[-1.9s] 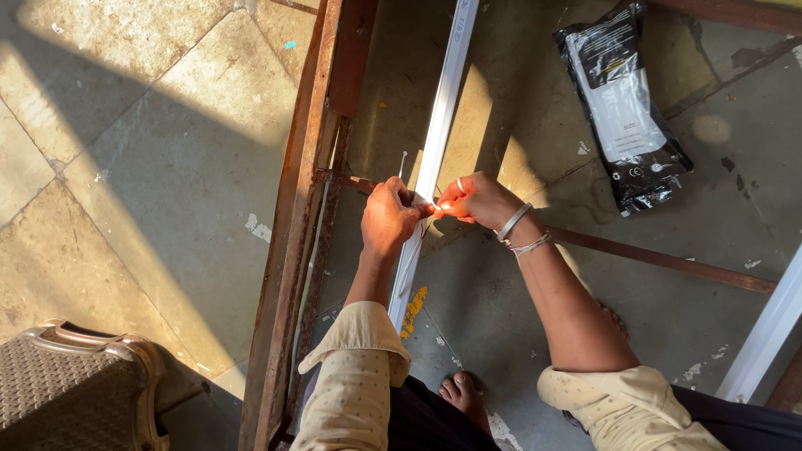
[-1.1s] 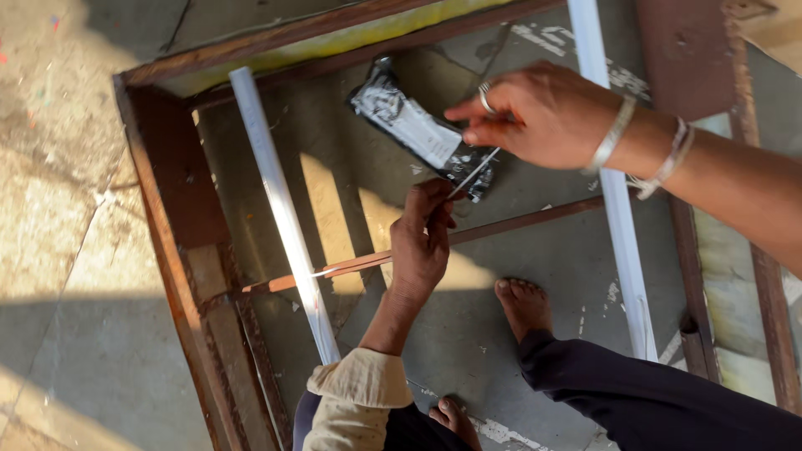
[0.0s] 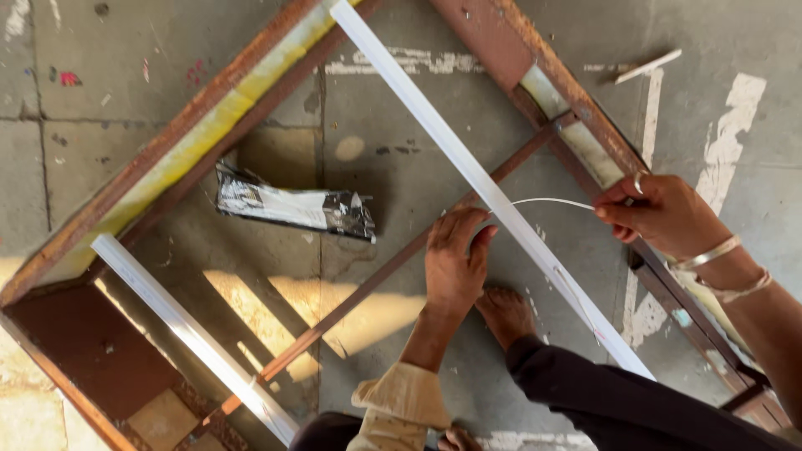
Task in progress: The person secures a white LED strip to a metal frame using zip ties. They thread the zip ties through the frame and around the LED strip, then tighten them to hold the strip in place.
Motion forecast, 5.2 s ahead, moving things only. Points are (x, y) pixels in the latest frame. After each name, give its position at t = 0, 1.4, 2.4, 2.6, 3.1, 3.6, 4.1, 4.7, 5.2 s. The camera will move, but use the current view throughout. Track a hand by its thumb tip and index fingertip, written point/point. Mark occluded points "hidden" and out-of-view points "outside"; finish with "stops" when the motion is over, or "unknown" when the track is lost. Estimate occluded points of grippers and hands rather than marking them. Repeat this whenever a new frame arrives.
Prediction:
white zip tie: (533, 200) (542, 194) (553, 199) (557, 198) (562, 193) (611, 216) (467, 194) (466, 195) (516, 185)
left hand: (488, 231)/(482, 219) (164, 94)/outside (225, 147)/(197, 25) (234, 115)/(207, 2) (260, 96)/outside (220, 204)/(213, 108) (433, 209)/(422, 185) (447, 189)/(444, 192) (504, 187)/(503, 183)
right hand: (601, 209)/(598, 207) (613, 202)/(607, 206) (620, 204)/(616, 207) (625, 197)/(622, 201) (623, 199)/(620, 201) (684, 224)/(677, 228) (520, 213)/(516, 213) (511, 197)/(505, 196) (521, 192)/(513, 187)

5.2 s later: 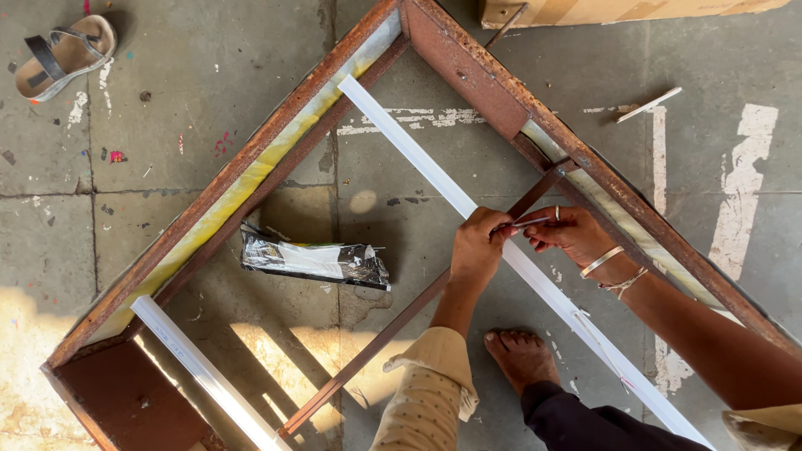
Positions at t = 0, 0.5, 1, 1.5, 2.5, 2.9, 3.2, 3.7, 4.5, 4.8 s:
left hand: (511, 226)/(510, 222) (518, 228)/(510, 230) (517, 230)/(509, 230) (519, 229)/(510, 230) (525, 237)/(522, 235) (521, 238)/(519, 234) (525, 239)/(514, 220) (526, 247)/(508, 219) (527, 242)/(509, 217) (518, 253)/(499, 210)
right hand: (529, 229)/(521, 224) (548, 227)/(535, 220) (544, 226)/(533, 221) (538, 229)/(529, 223) (546, 225)/(558, 212) (546, 232)/(546, 222) (529, 234)/(528, 232) (528, 223)/(528, 223) (542, 235)/(541, 238) (548, 210)/(535, 198)

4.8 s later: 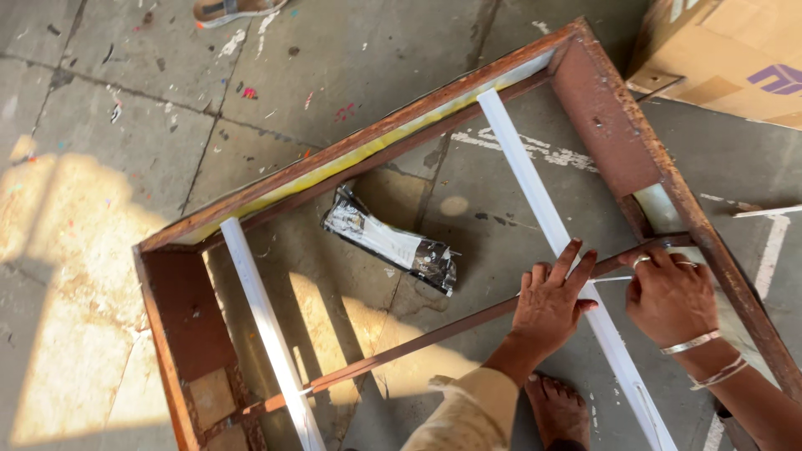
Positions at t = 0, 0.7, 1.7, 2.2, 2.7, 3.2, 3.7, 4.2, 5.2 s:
black and clear zip tie packet: (390, 243) (388, 234) (508, 392) outside outside outside outside outside outside
left hand: (593, 310)/(588, 262) (492, 411)/(475, 397) outside outside outside outside outside outside outside
right hand: (637, 279)/(626, 263) (437, 263)/(446, 228) (616, 437)/(643, 441) outside outside outside outside/(544, 434) outside/(522, 428) outside

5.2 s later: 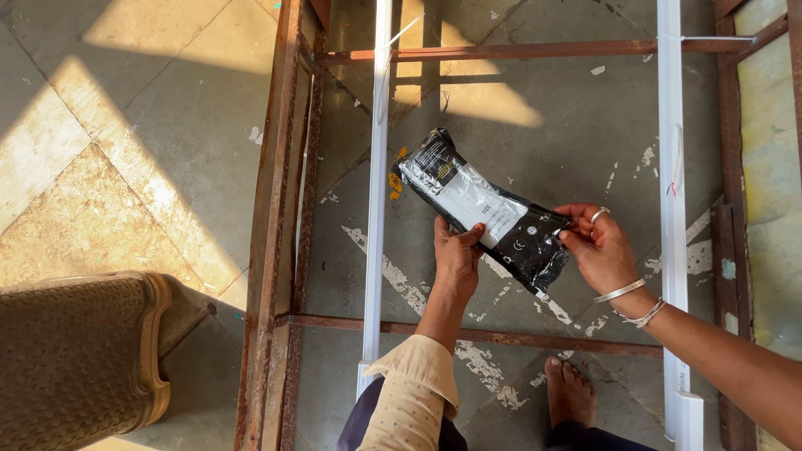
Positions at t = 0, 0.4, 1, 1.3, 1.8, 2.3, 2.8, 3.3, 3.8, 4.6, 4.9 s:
black and clear zip tie packet: (482, 210) (476, 201) (527, 204) (556, 224) (583, 262) (515, 343) (472, 384) (507, 377) (527, 366) (520, 339) (520, 328)
white LED strip: (689, 423) (689, 423) (689, 423) (689, 423) (689, 423) (689, 423) outside outside outside stops
left hand: (481, 225)/(463, 211) (483, 220)/(460, 200) (546, 246)/(513, 212) (555, 261)/(538, 223) (573, 297)/(543, 258) (510, 370)/(484, 332) (466, 398)/(448, 370) (496, 391)/(481, 372) (517, 384)/(503, 362) (523, 374)/(508, 350) (530, 365)/(510, 336)
right hand: (562, 232)/(561, 216) (561, 233)/(568, 221) (754, 387)/(748, 369) (686, 406)/(685, 391) (712, 357)/(707, 348) (708, 440)/(729, 430) outside outside outside (606, 402)/(614, 395) (602, 393)/(608, 382)

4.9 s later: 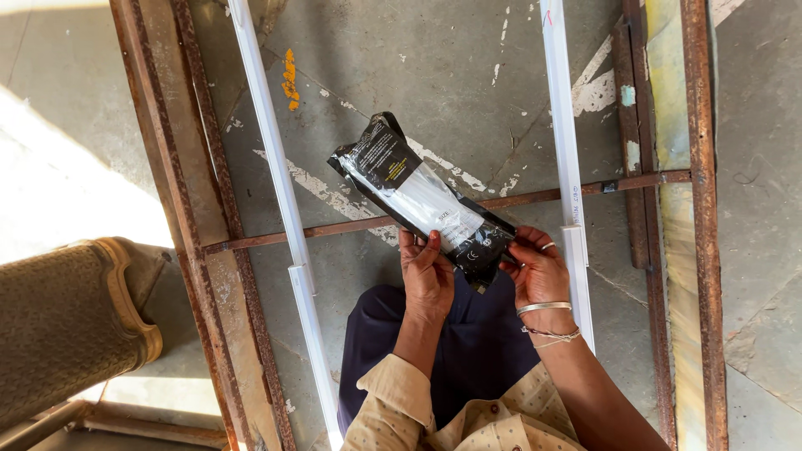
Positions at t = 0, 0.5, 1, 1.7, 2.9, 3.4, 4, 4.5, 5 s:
black and clear zip tie packet: (424, 200) (416, 198) (406, 190) (367, 153) stops
white zip tie: hidden hidden (496, 219) (542, 251) (652, 220) (606, 272) (524, 198) (535, 218) (530, 203)
left hand: (441, 233)/(421, 211) (460, 237)/(433, 209) (438, 219)/(415, 193) (445, 220)/(430, 193) (535, 220)/(536, 217) (526, 211)/(520, 204) (503, 197)/(509, 169) (507, 195)/(513, 166) (510, 198)/(506, 202)
right hand: (517, 243)/(522, 233) (490, 238)/(493, 229) (520, 231)/(522, 228) (608, 277)/(611, 273) (643, 302)/(642, 291) (633, 326)/(621, 316) (565, 232)/(557, 230) (561, 234)/(555, 229) (572, 223)/(568, 224)

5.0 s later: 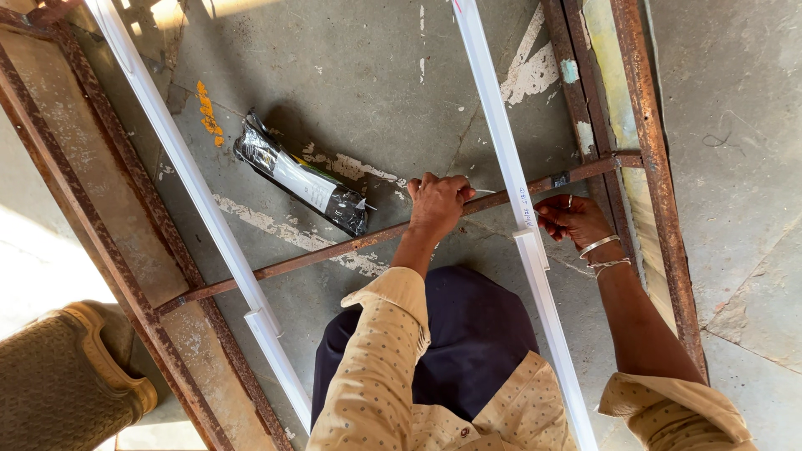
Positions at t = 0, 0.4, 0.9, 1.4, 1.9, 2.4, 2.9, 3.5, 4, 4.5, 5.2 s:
white zip tie: (491, 193) (496, 190) (495, 186) (495, 190) (539, 199) (550, 206) (548, 201) (547, 221) (551, 211) stops
left hand: (469, 192)/(466, 196) (463, 187)/(463, 192) (450, 186)/(457, 189) (452, 181)/(458, 181) (505, 196)/(507, 191) (539, 209)/(535, 203) (531, 204)/(533, 206) (532, 218)/(532, 211) (535, 210)/(532, 202) stops
right hand: (539, 206)/(536, 208) (552, 205)/(549, 201) (553, 208)/(554, 195) (560, 202)/(565, 189) (556, 213)/(555, 204) (558, 209)/(554, 201) (575, 212)/(567, 205) (568, 214)/(562, 206) (571, 212)/(566, 204) stops

